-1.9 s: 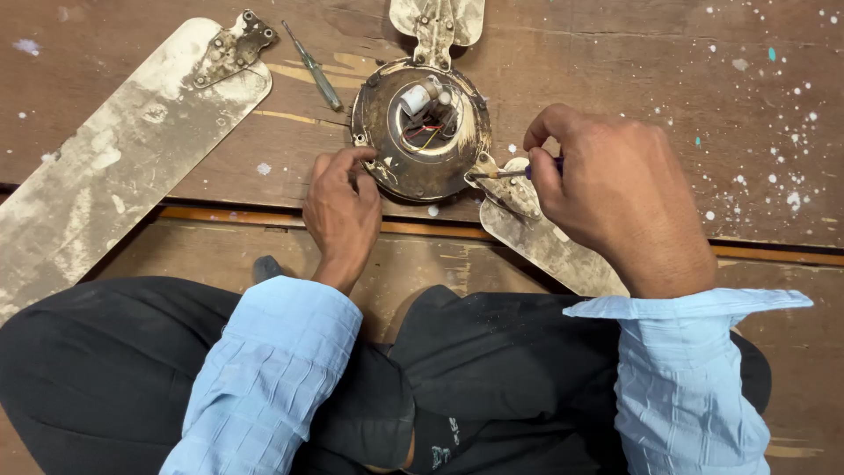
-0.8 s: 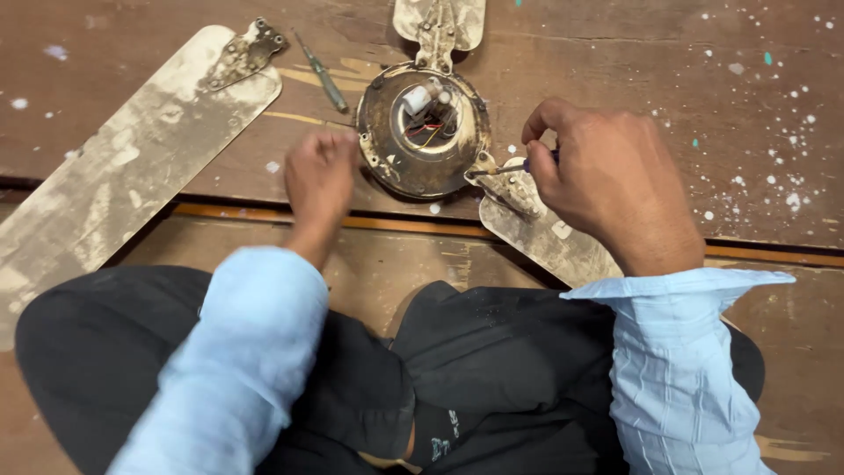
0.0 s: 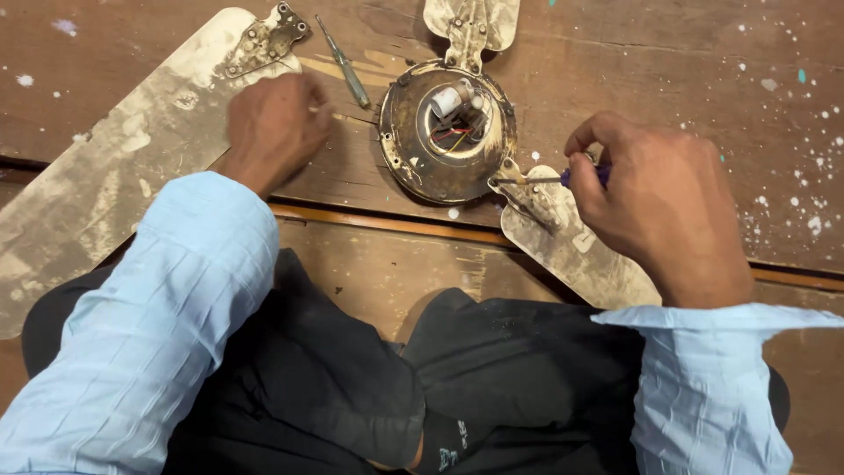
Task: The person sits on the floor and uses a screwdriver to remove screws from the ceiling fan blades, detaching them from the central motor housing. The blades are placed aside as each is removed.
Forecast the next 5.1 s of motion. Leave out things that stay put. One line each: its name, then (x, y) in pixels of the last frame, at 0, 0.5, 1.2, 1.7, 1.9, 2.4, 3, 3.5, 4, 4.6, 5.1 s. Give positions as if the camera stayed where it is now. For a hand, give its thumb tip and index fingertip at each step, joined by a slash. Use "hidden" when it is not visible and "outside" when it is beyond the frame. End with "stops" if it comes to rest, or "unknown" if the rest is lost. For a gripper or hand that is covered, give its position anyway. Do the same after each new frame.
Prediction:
purple-handled screwdriver: (562, 178) (553, 179) (555, 178) (552, 179) (554, 178) (552, 174) (557, 159) (561, 165) (559, 149) (530, 120) (562, 160)
left hand: (321, 109)/(315, 119) (382, 136)/(364, 149) (385, 139)/(363, 153) (324, 129)/(322, 139) (324, 144)/(319, 144) (299, 92)/(295, 95) (466, 154)/(484, 137) (508, 181)/(525, 163) (508, 178)/(514, 163) (504, 169)/(496, 169) (473, 204)/(464, 199)
right hand: (578, 155)/(575, 148) (571, 158)/(569, 151) (567, 156)/(569, 149) (570, 155)/(568, 148) (568, 155)/(568, 145) (567, 150)/(566, 143) (596, 131)/(556, 125) (572, 141)/(563, 160) (535, 118)/(565, 132) (497, 131)/(546, 104) (581, 121)/(593, 125)

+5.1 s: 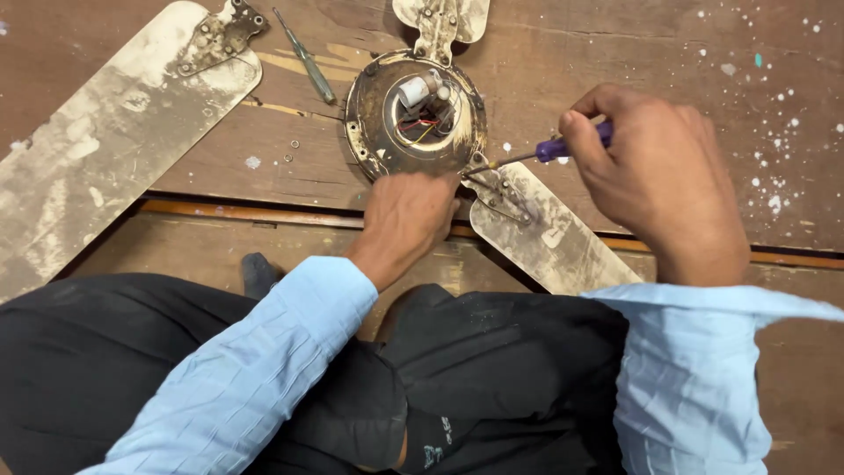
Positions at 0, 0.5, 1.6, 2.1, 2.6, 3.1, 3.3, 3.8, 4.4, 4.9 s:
purple-handled screwdriver: (543, 152) (522, 142) (526, 144) (528, 156) (530, 166) (531, 167) (537, 169) (532, 170) (515, 158) (517, 164)
left hand: (452, 197)/(443, 191) (447, 237)/(443, 170) (460, 233)/(439, 173) (461, 235)/(437, 176) (461, 236)/(438, 175) (461, 233)/(439, 167) stops
right hand: (563, 112)/(574, 117) (538, 107)/(557, 100) (542, 106)/(563, 106) (547, 148)/(569, 140) (550, 169)/(576, 162) (538, 164)/(562, 147) (560, 157)/(571, 165) (539, 181)/(546, 159) (516, 119)/(533, 114) (521, 151)/(534, 139)

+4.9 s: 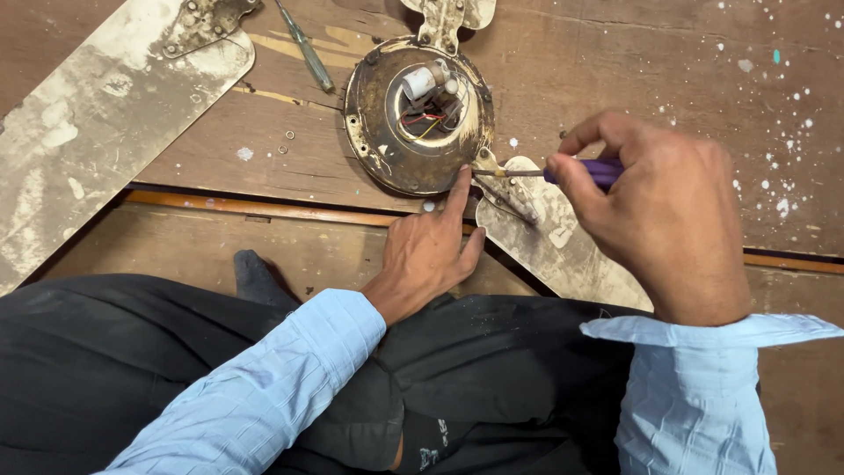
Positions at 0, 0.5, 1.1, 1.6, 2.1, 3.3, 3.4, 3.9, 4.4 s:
purple-handled screwdriver: (550, 173) (557, 184) (572, 181) (570, 181) (568, 196) (503, 143) (502, 144) (507, 145) (516, 148)
left hand: (478, 237)/(457, 165) (480, 235)/(458, 160) (483, 233)/(462, 157) (481, 233)/(462, 158) (480, 234)/(460, 162) (480, 236)/(463, 164) (482, 233)/(464, 159) (483, 228)/(468, 151) (483, 195)/(481, 159)
right hand: (556, 160)/(571, 147) (564, 164)/(592, 160) (589, 195)/(596, 168) (589, 191)/(596, 159) (589, 208)/(586, 190) (480, 183)/(491, 176) (480, 182)/(490, 178) (483, 173)/(491, 167) (493, 171)/(494, 173)

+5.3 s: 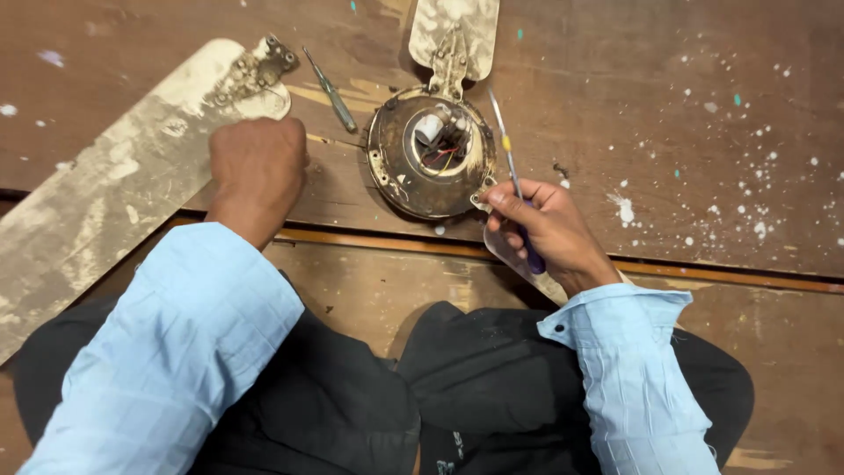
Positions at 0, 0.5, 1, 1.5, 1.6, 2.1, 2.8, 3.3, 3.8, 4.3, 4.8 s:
purple-handled screwdriver: (517, 187) (509, 183) (533, 172) (560, 194) (553, 209) (536, 218) (566, 209) (607, 189) (576, 175) (575, 189) (567, 176)
left hand: (299, 151)/(296, 152) (284, 144)/(289, 143) (317, 134)/(307, 133) (461, 246)/(478, 211) (450, 248)/(471, 206) (458, 245)/(470, 199) (462, 248)/(468, 204) stops
right hand: (496, 193)/(483, 200) (483, 190)/(478, 198) (513, 191)/(503, 185) (558, 196)/(568, 206) (553, 209)/(564, 211) (539, 216)/(554, 229) (548, 215)/(560, 229) (616, 209)/(615, 183) (582, 170)/(612, 151) (580, 180)/(608, 178) (599, 150)/(609, 144)

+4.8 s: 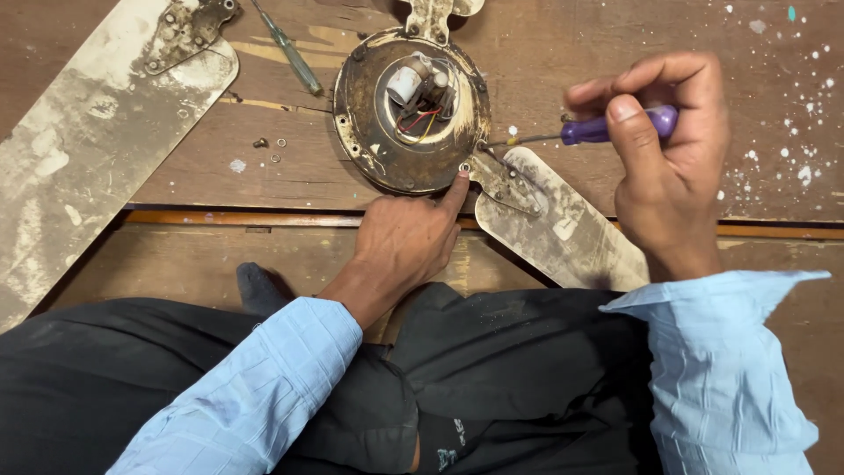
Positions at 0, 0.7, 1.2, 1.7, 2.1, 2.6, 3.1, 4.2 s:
purple-handled screwdriver: (578, 132) (571, 127) (564, 110) (563, 127) (536, 123) (589, 105) (541, 155) (521, 146)
left hand: (456, 223)/(459, 170) (452, 228)/(456, 171) (453, 226)/(455, 170) (452, 229)/(457, 169) (448, 221)/(460, 167) (448, 220)/(456, 167) (424, 234)/(442, 176) (450, 234)/(449, 245)
right hand: (618, 97)/(630, 88) (701, 58)/(643, 118) (715, 51)/(626, 96) (689, 57)/(632, 124) (625, 44)/(591, 118) (704, 2)/(639, 58) (538, 141)/(599, 161) (527, 164)/(554, 137)

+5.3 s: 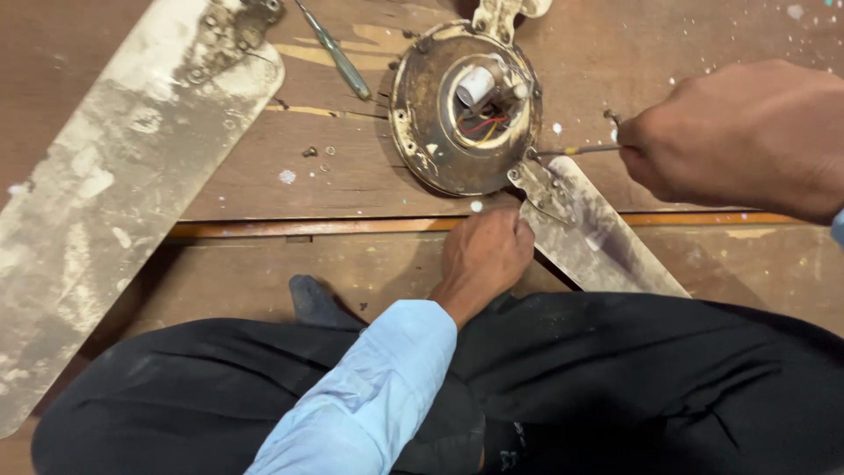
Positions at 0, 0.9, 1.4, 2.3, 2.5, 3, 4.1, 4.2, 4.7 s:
purple-handled screwdriver: (613, 148) (605, 183) (633, 169) (657, 171) (662, 176) (669, 171) (646, 187) (658, 184) (635, 159)
left hand: (525, 223)/(515, 233) (543, 233)/(526, 209) (540, 236)/(532, 174) (535, 233)/(527, 157) stops
right hand: (650, 153)/(677, 150) (631, 197)/(674, 210) (671, 122)/(659, 130) (683, 157)/(702, 146) (671, 177)/(703, 164) (688, 153)/(699, 157) (661, 190)/(676, 175) (666, 181)/(683, 165) (653, 157)/(648, 148)

